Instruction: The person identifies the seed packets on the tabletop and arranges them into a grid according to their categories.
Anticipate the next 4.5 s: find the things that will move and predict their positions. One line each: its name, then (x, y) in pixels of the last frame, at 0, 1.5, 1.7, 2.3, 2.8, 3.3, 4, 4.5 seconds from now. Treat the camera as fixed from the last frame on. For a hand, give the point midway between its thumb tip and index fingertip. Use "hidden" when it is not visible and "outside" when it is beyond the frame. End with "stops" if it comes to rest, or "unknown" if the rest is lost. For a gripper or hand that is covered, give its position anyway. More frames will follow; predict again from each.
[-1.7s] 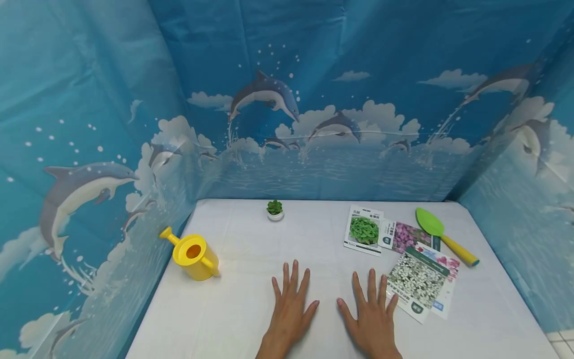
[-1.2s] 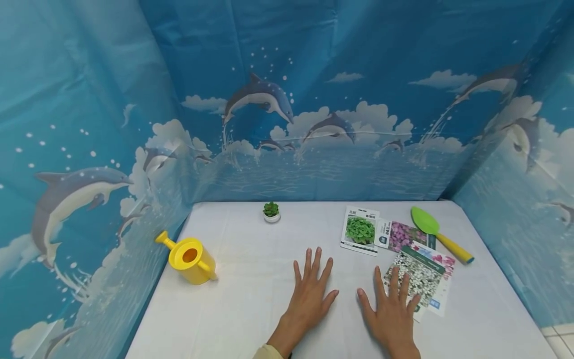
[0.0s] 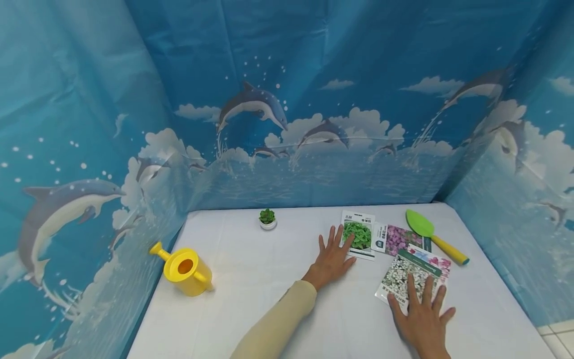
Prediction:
green leafy vegetable seed packet: (358, 235) (353, 239) (350, 239) (344, 244) (340, 247) (334, 253) (326, 260) (322, 265)
left hand: (363, 246) (356, 247) (355, 249) (351, 256) (347, 260) (343, 261) (335, 270) (332, 276)

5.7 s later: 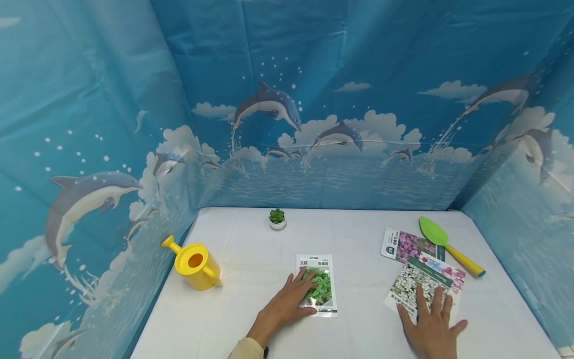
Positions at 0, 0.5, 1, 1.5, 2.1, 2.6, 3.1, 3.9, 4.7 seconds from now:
green leafy vegetable seed packet: (316, 284) (313, 290) (312, 294) (311, 297) (310, 299) (309, 302) (308, 303) (307, 306) (307, 308)
white flower seed packet: (418, 292) (418, 292) (418, 292) (417, 293) (414, 292) (405, 292) (397, 293) (388, 295) (375, 300)
right hand: (417, 297) (416, 297) (416, 297) (416, 297) (414, 297) (406, 297) (399, 299) (390, 301) (377, 306)

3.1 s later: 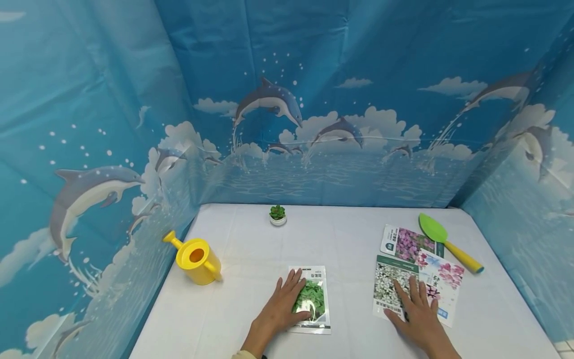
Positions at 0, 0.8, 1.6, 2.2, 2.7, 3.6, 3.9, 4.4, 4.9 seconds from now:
green leafy vegetable seed packet: (308, 298) (307, 301) (307, 303) (307, 305) (307, 308) (306, 313) stops
white flower seed packet: (396, 289) (387, 291) (374, 295) (366, 301) (362, 307) (361, 314) stops
right hand: (398, 294) (389, 297) (376, 302) (367, 306) (364, 314) (362, 318) (363, 320) (364, 321) (382, 301)

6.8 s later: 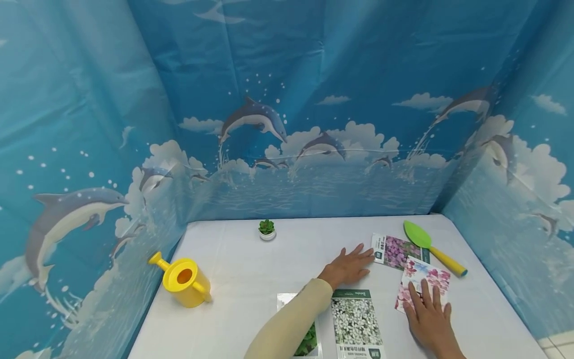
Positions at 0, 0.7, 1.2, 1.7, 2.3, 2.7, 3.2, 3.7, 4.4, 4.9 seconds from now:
purple flower seed packet: (400, 253) (399, 253) (396, 253) (390, 252) (388, 253) (385, 252) (379, 253) (373, 250) (366, 248) (357, 247)
left hand: (381, 264) (381, 266) (376, 266) (374, 265) (375, 264) (376, 265) (373, 265) (375, 265) (371, 262) (369, 262)

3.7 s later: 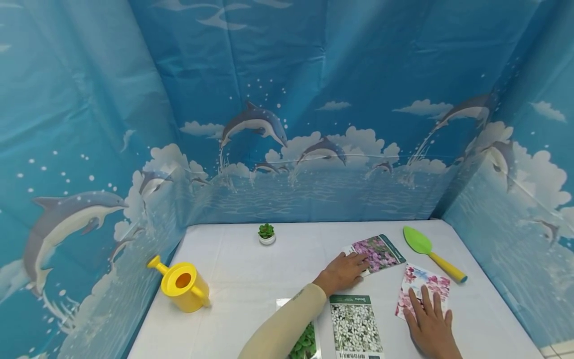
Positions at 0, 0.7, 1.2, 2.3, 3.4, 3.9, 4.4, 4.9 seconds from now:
purple flower seed packet: (373, 255) (366, 253) (357, 251) (336, 254) (317, 257) (311, 259) (302, 260) (299, 262)
left hand: (375, 270) (371, 267) (370, 267) (359, 264) (340, 267) (331, 268) (324, 267) (320, 268)

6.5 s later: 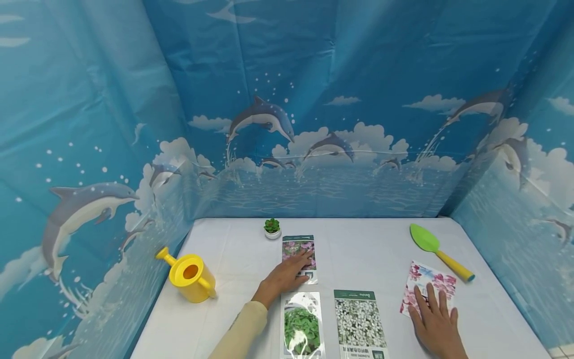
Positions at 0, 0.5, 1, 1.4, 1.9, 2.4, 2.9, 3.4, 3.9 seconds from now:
pink blossom seed packet: (428, 297) (428, 297) (427, 297) (423, 294) (420, 290) (416, 285) (411, 280) (405, 275) (400, 270)

